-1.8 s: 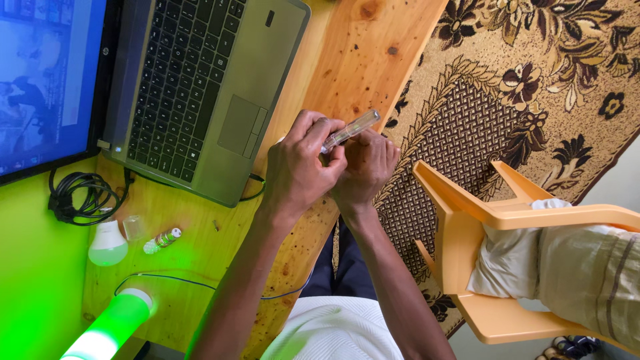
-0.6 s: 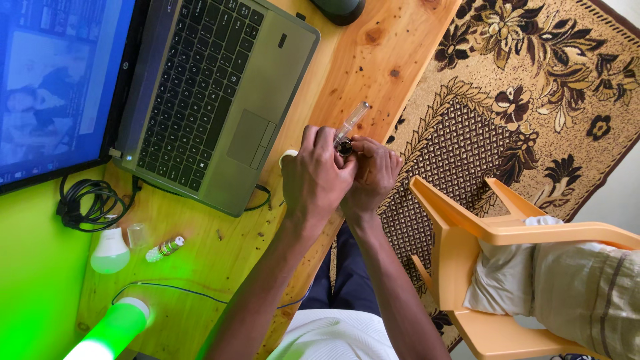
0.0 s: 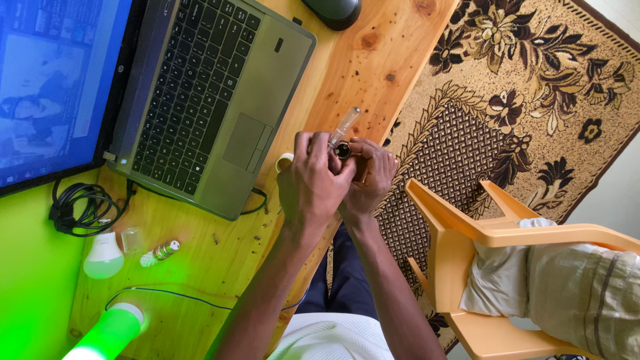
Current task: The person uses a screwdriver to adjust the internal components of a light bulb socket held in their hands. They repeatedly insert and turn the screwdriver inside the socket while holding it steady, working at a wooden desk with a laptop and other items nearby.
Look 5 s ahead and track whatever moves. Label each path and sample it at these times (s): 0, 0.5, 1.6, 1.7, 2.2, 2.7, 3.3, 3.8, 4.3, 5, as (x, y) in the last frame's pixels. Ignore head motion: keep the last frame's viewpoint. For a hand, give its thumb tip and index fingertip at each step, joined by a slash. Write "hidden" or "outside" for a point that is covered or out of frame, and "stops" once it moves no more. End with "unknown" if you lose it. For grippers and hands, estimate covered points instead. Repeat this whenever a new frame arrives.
clear-handled screwdriver: (331, 145) (254, 150) (297, 201) (302, 199) (303, 192) (306, 194) (321, 189) (334, 180) (343, 181) (359, 158)
left hand: (352, 157)/(329, 142) (274, 139)/(279, 137) (324, 190)/(313, 167) (326, 187)/(316, 170) (326, 184)/(309, 174) (323, 184)/(312, 177) (336, 183)/(328, 175) (347, 177)/(343, 168) (347, 188)/(354, 168) (367, 165)/(355, 141)

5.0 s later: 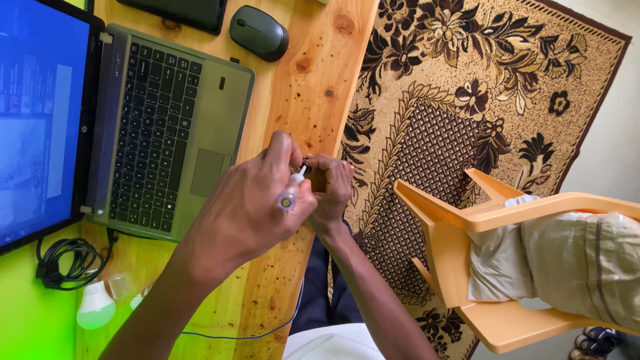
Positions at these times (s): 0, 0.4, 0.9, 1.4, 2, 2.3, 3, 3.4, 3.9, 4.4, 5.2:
clear-handled screwdriver: (296, 181) (297, 196) (294, 196) (288, 195) (275, 184) (283, 183) (271, 176) (266, 183) (283, 173) (286, 177) (280, 180)
left hand: (304, 186)/(290, 167) (301, 203)/(307, 181) (298, 195)/(310, 173) (288, 193)/(302, 184) (280, 186)/(270, 175) (290, 187)/(283, 176) (275, 176)/(267, 167) (282, 187)/(275, 158) (304, 174)/(293, 149) (306, 167)/(294, 157) (306, 167)/(293, 156)
right hand: (294, 173)/(311, 166) (293, 174)/(312, 165) (297, 170)/(313, 164) (289, 174)/(311, 166) (291, 170)/(311, 164) (294, 170)/(311, 163) (293, 168)/(310, 158) stops

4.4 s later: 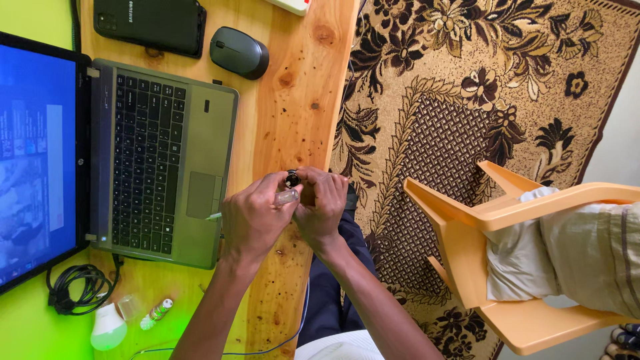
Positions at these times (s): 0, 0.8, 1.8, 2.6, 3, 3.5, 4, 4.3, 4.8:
clear-handled screwdriver: (277, 199) (270, 203) (239, 240) (267, 226) (272, 223) (274, 223) (276, 221) (277, 217) (273, 214)
left hand: (297, 187)/(284, 178) (296, 188)/(282, 178) (247, 235)/(239, 225) (273, 218)/(268, 213) (278, 215)/(272, 214) (282, 213)/(276, 213) (283, 212)/(279, 213) (286, 207)/(279, 208) (280, 206)/(273, 210)

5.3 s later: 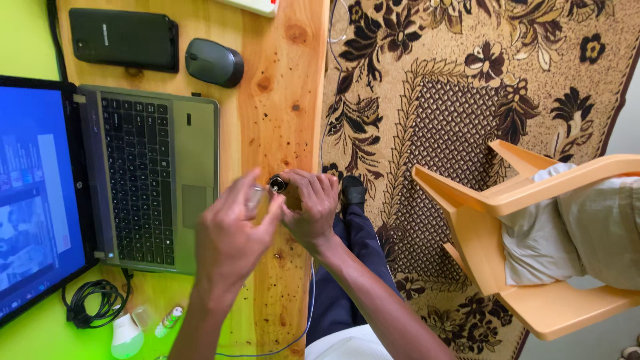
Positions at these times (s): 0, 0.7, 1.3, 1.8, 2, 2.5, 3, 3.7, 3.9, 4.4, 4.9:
clear-handled screwdriver: (253, 200) (257, 197) (257, 199) (256, 204) (230, 217) (258, 206) (259, 205) (257, 204) (261, 205) (259, 204) (258, 201)
left hand: (275, 196)/(255, 168) (279, 189)/(266, 176) (281, 193)/(267, 177) (280, 201)/(262, 177) (247, 198)/(241, 188) (274, 200)/(264, 176) stops

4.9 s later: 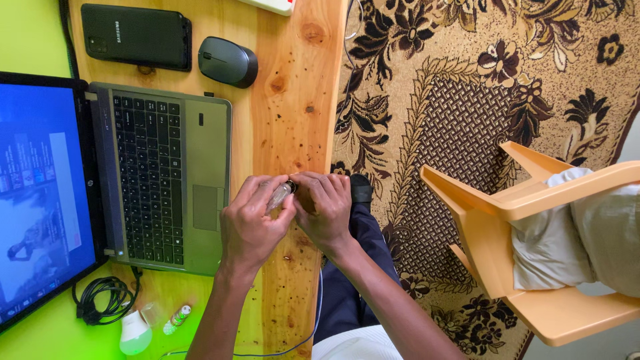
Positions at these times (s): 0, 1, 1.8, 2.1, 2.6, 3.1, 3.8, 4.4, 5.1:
clear-handled screwdriver: (274, 201) (269, 207) (270, 210) (264, 214) (275, 203) (274, 205) (274, 209) (275, 211) (253, 225)
left hand: (289, 198)/(283, 176) (287, 200)/(281, 179) (293, 201)/(284, 179) (293, 205)/(279, 180) (297, 195)/(284, 177) (299, 193)/(286, 179) (297, 196)/(283, 180) (297, 195)/(284, 180) (272, 204)/(262, 196)

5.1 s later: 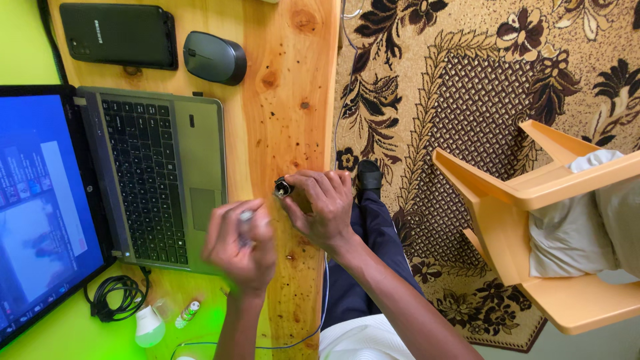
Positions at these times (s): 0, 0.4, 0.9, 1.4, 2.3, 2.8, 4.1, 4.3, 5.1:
clear-handled screwdriver: (245, 230) (232, 261) (251, 251) (253, 251) (253, 254) (243, 239) (242, 238) (243, 237) (254, 238)
left hand: (263, 208)/(254, 198) (230, 275)/(220, 253) (258, 252)/(243, 245) (259, 253)/(246, 245) (259, 258)/(251, 248) (242, 249)/(237, 234) (242, 243)/(236, 233) (242, 242)/(236, 232) (265, 228)/(249, 234)

